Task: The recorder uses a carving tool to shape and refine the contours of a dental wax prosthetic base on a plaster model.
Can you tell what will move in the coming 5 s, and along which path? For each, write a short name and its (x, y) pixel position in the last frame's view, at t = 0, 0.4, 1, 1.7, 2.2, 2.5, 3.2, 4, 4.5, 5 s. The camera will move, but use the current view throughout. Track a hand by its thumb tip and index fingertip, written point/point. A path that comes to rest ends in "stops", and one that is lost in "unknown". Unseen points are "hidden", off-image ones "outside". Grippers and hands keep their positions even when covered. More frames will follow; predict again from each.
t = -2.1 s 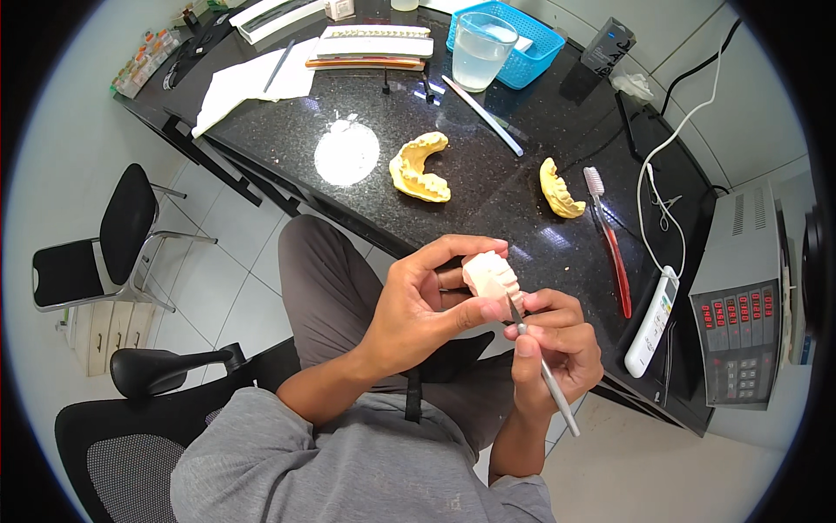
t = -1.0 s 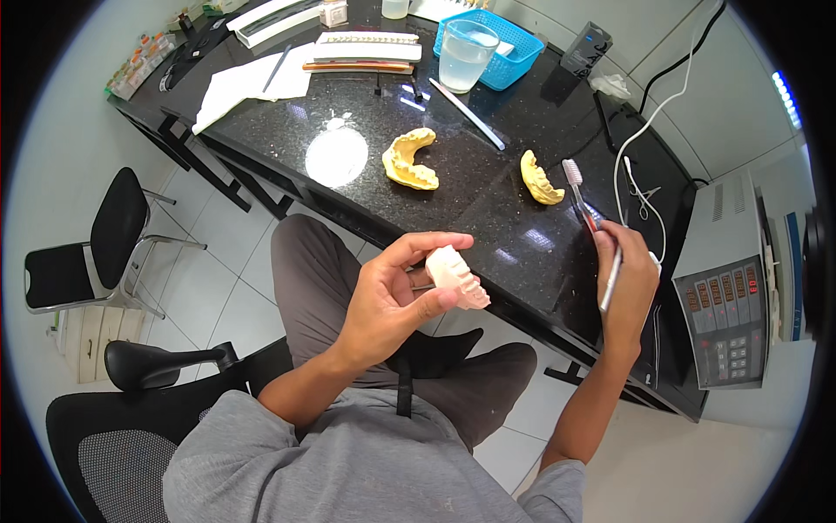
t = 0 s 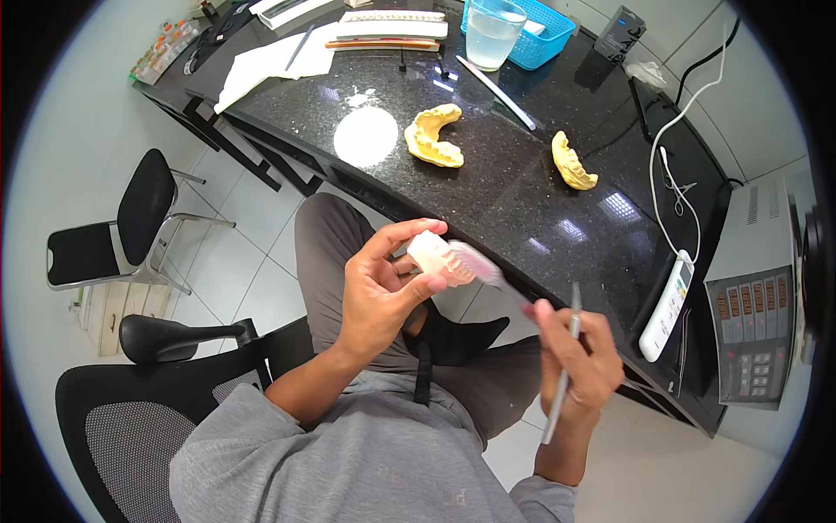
pink plaster dental model: (439, 258) (452, 273) (473, 286) (473, 291) (451, 302) (439, 303) (439, 320) (445, 324) (453, 329) (452, 334)
metal carving knife: (563, 370) (634, 332) (588, 363) (555, 384) (517, 384) (477, 359) (490, 364) (503, 370) (536, 341) (537, 347)
red toothbrush: (517, 298) (613, 257) (607, 247) stops
left hand: (444, 279)/(432, 224) (443, 288)/(444, 237) (460, 298)/(471, 247) (458, 302)/(469, 258) (453, 321)/(443, 276) (443, 306)/(438, 294) (447, 325)/(442, 313) (454, 336)/(448, 321) (456, 341)/(458, 324) (450, 343)/(459, 329)
right hand: (544, 330)/(543, 303) (632, 284)/(637, 260) (582, 336)/(601, 305) (512, 350)/(540, 341) (479, 339)/(500, 340) (459, 327)/(471, 327) (463, 338)/(475, 335) (471, 341)/(481, 340) (491, 338)/(496, 335) (494, 340)/(497, 341)

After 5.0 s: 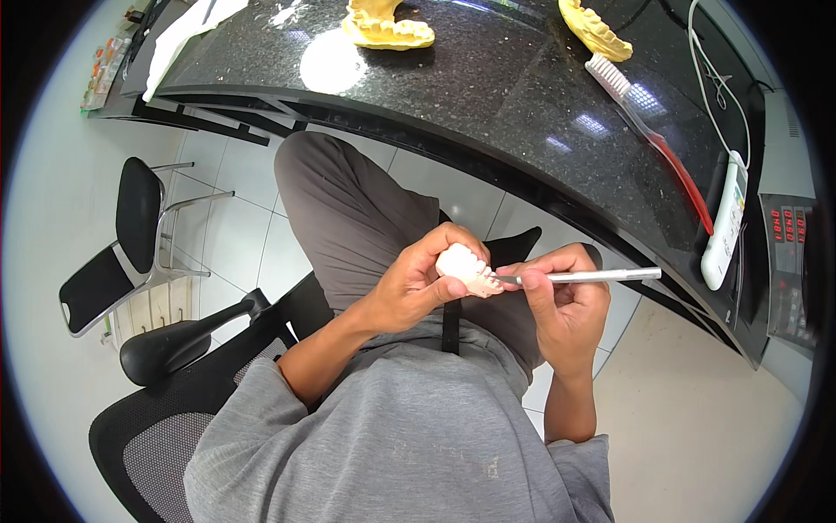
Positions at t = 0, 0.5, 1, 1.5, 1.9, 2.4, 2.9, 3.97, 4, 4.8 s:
pink plaster dental model: (469, 271) (471, 287) (477, 262) (620, 140) (636, 137) (608, 171) (536, 307) (547, 291) (547, 290) (522, 281)
metal carving knife: (580, 276) (569, 265) (635, 332) (684, 223) (694, 220) (732, 308) (642, 397) (618, 402) (612, 406) (576, 419)
left hand: (466, 286)/(478, 261) (466, 295)/(488, 280) (488, 322)/(511, 291) (614, 205)/(632, 8) (619, 199)/(638, 47) (564, 188)/(597, 79) (468, 230)/(587, 230) (489, 255)/(576, 223) (487, 268)/(569, 206) (458, 289)/(524, 177)
right hand: (523, 272)/(528, 271) (511, 285)/(514, 283) (592, 320)/(594, 298) (616, 190)/(660, 128) (610, 193)/(672, 149) (752, 370)/(747, 221) (606, 341)/(644, 343) (585, 351)/(619, 353) (581, 355)/(618, 356) (537, 368)/(564, 380)

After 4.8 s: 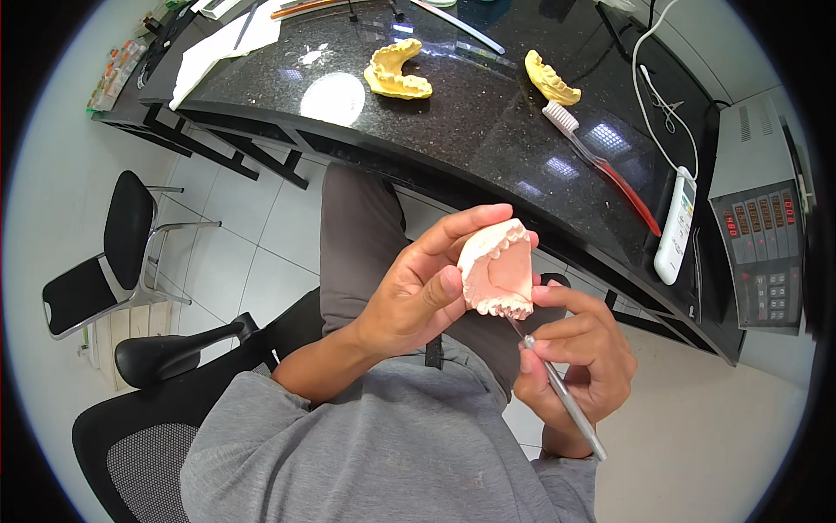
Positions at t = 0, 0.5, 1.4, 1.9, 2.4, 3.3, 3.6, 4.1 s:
pink plaster dental model: (498, 269) (496, 262) (503, 307) (503, 312) (503, 316) (504, 318) (504, 318) (504, 311)
metal carving knife: (556, 384) (563, 385) (578, 367) (574, 371) (557, 368) (555, 371) (549, 375) (542, 371)
left hand: (452, 268)/(496, 196) (448, 261)/(490, 194) (453, 269)/(520, 255) unknown
right hand: (516, 348)/(541, 348) (529, 347)/(555, 348) (532, 329)/(564, 327) (522, 339)/(560, 333) (506, 343)/(539, 339) (504, 345)/(541, 346) (501, 360)/(531, 348) (514, 350)/(523, 345)

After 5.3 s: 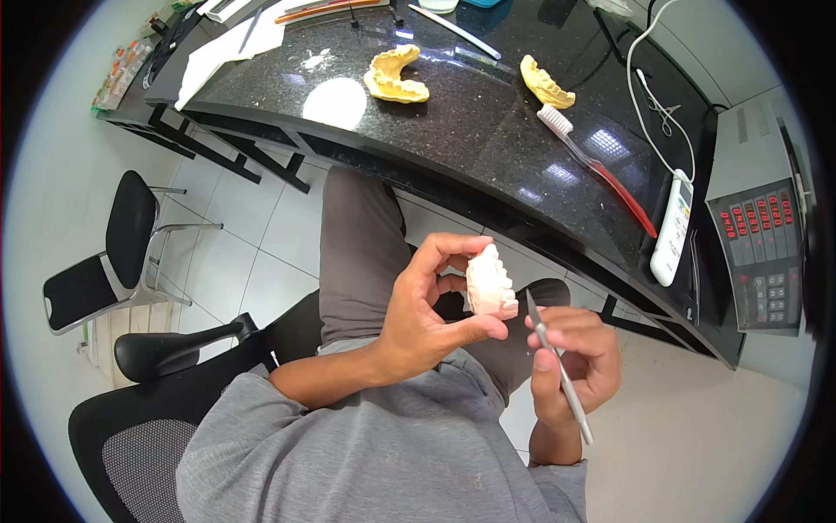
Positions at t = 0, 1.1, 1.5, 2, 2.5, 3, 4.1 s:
pink plaster dental model: (490, 282) (490, 286) (508, 149) (518, 123) (511, 97) (506, 93) (506, 93)
metal carving knife: (559, 369) (706, 152) (612, 100) (606, 115) (600, 97) (591, 80) (624, 106)
yellow plaster dental model: (545, 85) (545, 85) (545, 85) (545, 85) (545, 85) (555, 74) (523, 221)
left hand: (508, 337)/(485, 242) (505, 322)/(496, 238) (531, 193)/(510, 144) (532, 168)/(516, 121) (525, 139)/(510, 95) (523, 134)/(515, 77) (504, 225)/(507, 143)
right hand: (535, 343)/(550, 328) (672, 161)/(677, 141) (627, 138)/(623, 114) (625, 148)/(621, 127) (605, 121)/(603, 100) (579, 99)/(578, 92) (642, 146)/(643, 126)

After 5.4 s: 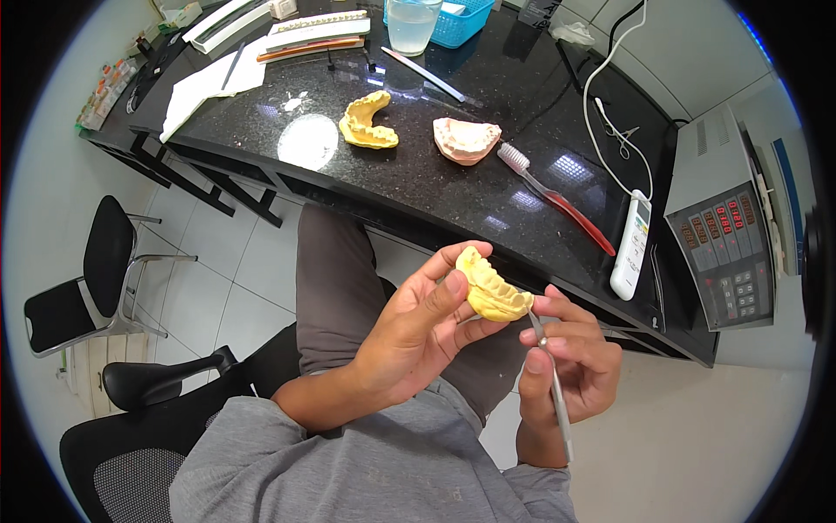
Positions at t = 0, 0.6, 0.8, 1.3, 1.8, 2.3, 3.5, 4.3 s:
metal carving knife: (553, 382) (555, 392) (536, 382) (533, 393) (530, 395) (544, 396) (574, 361) (573, 361)
yellow plaster dental model: (491, 290) (500, 320) (489, 319) (491, 325) (491, 330) (501, 329) (524, 312) (521, 312)
left hand: (452, 264)/(488, 248) (494, 336)/(505, 275) (492, 340)/(513, 293) (510, 349)/(512, 313) (512, 353)/(517, 319) (514, 349)/(521, 310) (514, 342)/(505, 263) (511, 343)/(505, 262)
right hand: (523, 344)/(553, 339) (528, 348)/(552, 339) (508, 347)/(535, 342) (500, 357)/(527, 357) (493, 362)/(524, 362) (513, 369)/(542, 359) (509, 351)/(559, 313) (500, 355)/(559, 319)

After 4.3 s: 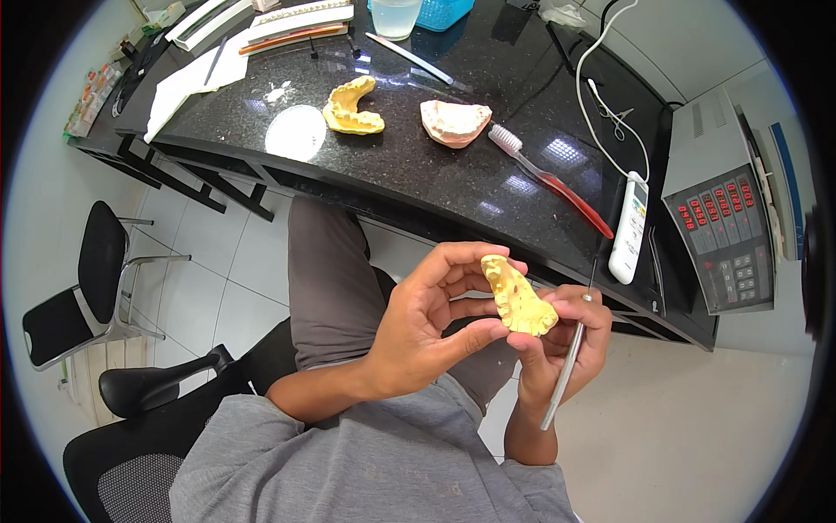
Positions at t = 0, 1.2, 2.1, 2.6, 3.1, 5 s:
metal carving knife: (573, 349) (557, 356) (565, 358) (559, 399) (543, 402) (546, 394)
yellow plaster dental model: (517, 299) (510, 313) (514, 306) (492, 309) (490, 316) (484, 313)
left hand: (508, 332)/(499, 247) (501, 321)/(513, 263) (502, 330)/(507, 248) (494, 345)/(481, 279) (497, 354)/(485, 292) (494, 346)/(476, 291)
right hand: (497, 344)/(557, 304) (487, 360)/(540, 323) (487, 346)/(549, 312) (533, 360)/(556, 341) (508, 358)/(537, 360) (511, 347)/(532, 353)

